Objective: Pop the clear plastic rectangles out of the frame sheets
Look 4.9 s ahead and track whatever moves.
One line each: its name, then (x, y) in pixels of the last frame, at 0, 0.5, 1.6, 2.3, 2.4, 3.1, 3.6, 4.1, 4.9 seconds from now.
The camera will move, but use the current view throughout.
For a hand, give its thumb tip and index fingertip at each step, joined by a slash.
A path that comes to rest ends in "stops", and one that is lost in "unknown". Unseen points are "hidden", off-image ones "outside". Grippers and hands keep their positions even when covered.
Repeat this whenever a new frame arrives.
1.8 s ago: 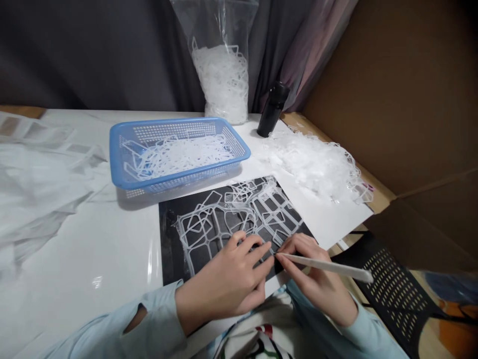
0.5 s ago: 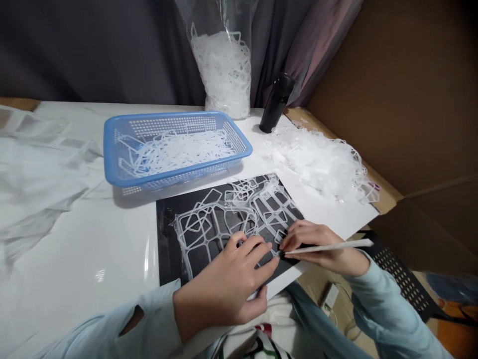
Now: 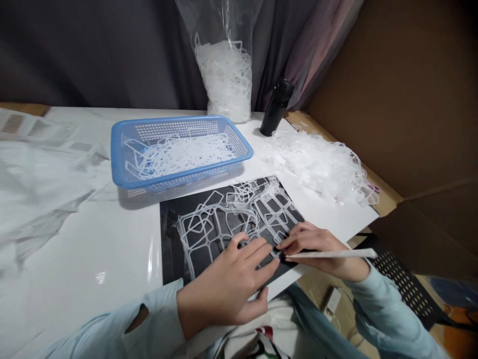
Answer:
white pen-shaped craft tool: (328, 254) (328, 253) (330, 271) (339, 185) (345, 178) (305, 222) (303, 242) (305, 226) (302, 223)
left hand: (270, 287)/(280, 266) (272, 289)/(281, 266) (273, 292)/(282, 268) (272, 294)/(284, 266) (272, 295)/(283, 268) (271, 270)/(269, 236) (269, 275)/(269, 238) stops
right hand: (293, 261)/(285, 263) (291, 258)/(287, 263) (291, 248)/(285, 252) (297, 166)/(298, 169) (298, 163)/(300, 166) (274, 228)/(273, 227) (274, 230)/(266, 232) (272, 226)/(272, 228) (268, 225)/(273, 232)

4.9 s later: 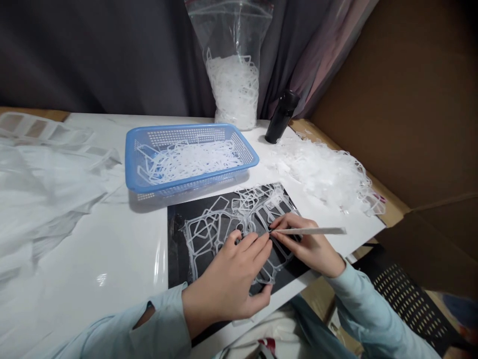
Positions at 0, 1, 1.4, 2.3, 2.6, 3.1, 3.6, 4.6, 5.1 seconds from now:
white pen-shaped craft tool: (308, 231) (311, 243) (313, 237) (320, 208) (327, 174) (341, 201) (329, 259) (327, 265) (326, 279)
left hand: (275, 285)/(275, 245) (275, 285)/(274, 246) (274, 287)/(275, 246) (275, 287)/(275, 246) (275, 287)/(275, 246) (275, 286)/(275, 246) (273, 281)/(273, 260) (270, 269)/(273, 248) (271, 272)/(277, 252)
right hand: (273, 232)/(278, 239) (279, 236)/(271, 238) (281, 234)/(279, 239) (283, 197)/(284, 203) (287, 167)/(293, 174) (298, 197)/(300, 198) (286, 247)/(285, 251) (286, 251)/(288, 260) (287, 256)/(288, 264)

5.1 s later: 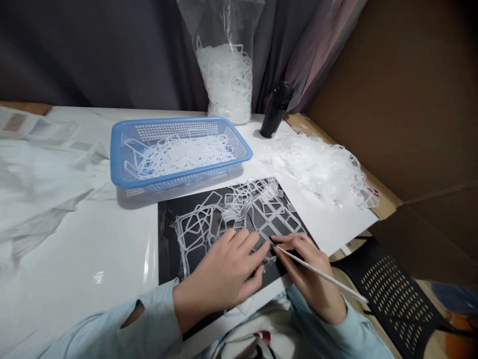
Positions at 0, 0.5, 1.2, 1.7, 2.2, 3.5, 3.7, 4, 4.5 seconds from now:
white pen-shaped craft tool: (317, 271) (306, 281) (313, 252) (321, 271) (316, 277) (344, 225) (320, 236) (313, 241) (315, 255)
left hand: (263, 265)/(270, 246) (262, 264)/(270, 247) (265, 271)/(272, 246) (266, 274)/(274, 246) (264, 272)/(274, 248) (270, 281)/(269, 250) (269, 272)/(270, 243) (267, 271)/(269, 242) (264, 269)/(270, 242)
right hand: (279, 250)/(280, 258) (278, 248)/(276, 258) (274, 241)/(275, 249) (281, 250)/(283, 260) (280, 247)/(279, 255) (293, 218)/(295, 221) (280, 239)/(282, 242) (276, 243)/(278, 245) (278, 246)/(277, 250)

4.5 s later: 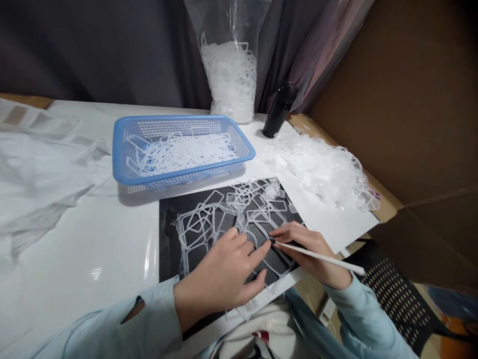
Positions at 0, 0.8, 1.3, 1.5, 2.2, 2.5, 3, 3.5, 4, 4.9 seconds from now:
white pen-shaped craft tool: (317, 256) (333, 199) (327, 217) (327, 230) (316, 252) (310, 263) (360, 211) (329, 221) (328, 280) (331, 277)
left hand: (265, 269)/(271, 242) (263, 271)/(271, 244) (266, 273)/(258, 264) (262, 262)/(253, 265) (260, 266)/(265, 255) (263, 268)/(266, 260) (262, 270)/(264, 263) (264, 272)/(267, 258) (266, 277)/(270, 264) (263, 274)/(272, 257)
right hand: (280, 246)/(279, 251) (298, 175)/(295, 177) (285, 206)/(286, 204) (282, 225)/(282, 226) (277, 242)/(277, 246) (278, 241)/(271, 247) (322, 177)/(320, 179) (288, 210)/(289, 211) (279, 265)/(278, 267) (285, 257)/(285, 259)

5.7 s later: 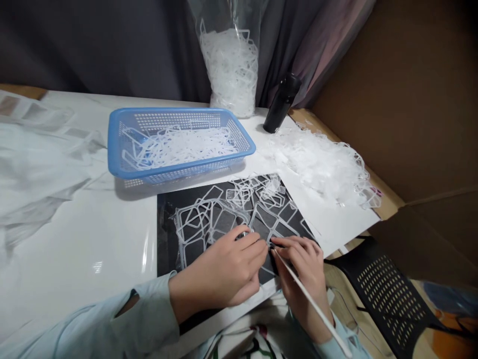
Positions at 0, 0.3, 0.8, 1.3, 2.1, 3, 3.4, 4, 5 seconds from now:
white pen-shaped craft tool: (309, 299) (347, 295) (392, 272) (327, 280) (327, 288) (334, 220) (350, 223) (356, 230) (353, 228)
translucent plastic frame sheet: (232, 233) (233, 233) (234, 236) (232, 234) (232, 235) (235, 237) (271, 279) hidden (450, 31)
left hand: (259, 268)/(271, 258) (260, 268)/(269, 258) (261, 270)/(266, 258) (261, 269)/(273, 248) (260, 268)/(271, 251) (261, 262)/(264, 261) (319, 162)/(308, 168) unknown
right hand: (277, 253)/(275, 260) (303, 240)/(304, 245) (337, 221)/(342, 220) (283, 254)/(283, 259) (295, 242)/(294, 248) (300, 205)/(298, 208) (319, 204)/(311, 207) (332, 213)/(319, 212) (336, 210)/(323, 216)

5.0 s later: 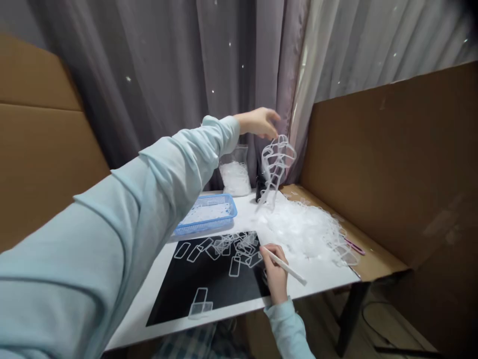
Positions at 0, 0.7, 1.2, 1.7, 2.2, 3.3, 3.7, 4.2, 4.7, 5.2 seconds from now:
white pen-shaped craft tool: (283, 264) (301, 299) (284, 286) (250, 221) (256, 225) (252, 230) (250, 235) (249, 238) (248, 239) (245, 241)
bunch of small plastic rectangles: (236, 248) (236, 248) (236, 248) (233, 251) (235, 251) (241, 254) (241, 255) (241, 257) (240, 257) (236, 262)
left hand: (277, 138)/(279, 130) (196, 292)/(199, 284) (194, 253)/(193, 256) (189, 250)/(192, 252) (203, 252)/(203, 247) (222, 246)/(224, 244) (222, 246)/(223, 245) (223, 250)/(223, 247) stops
right hand: (265, 247)/(264, 255) (281, 275)/(284, 278) (265, 273)/(277, 278) (234, 220)/(240, 226) (240, 215)/(245, 225) (235, 226)/(240, 232) (235, 237)/(241, 235) (237, 240)/(240, 237) (234, 240)/(239, 237) (226, 245)/(234, 242)

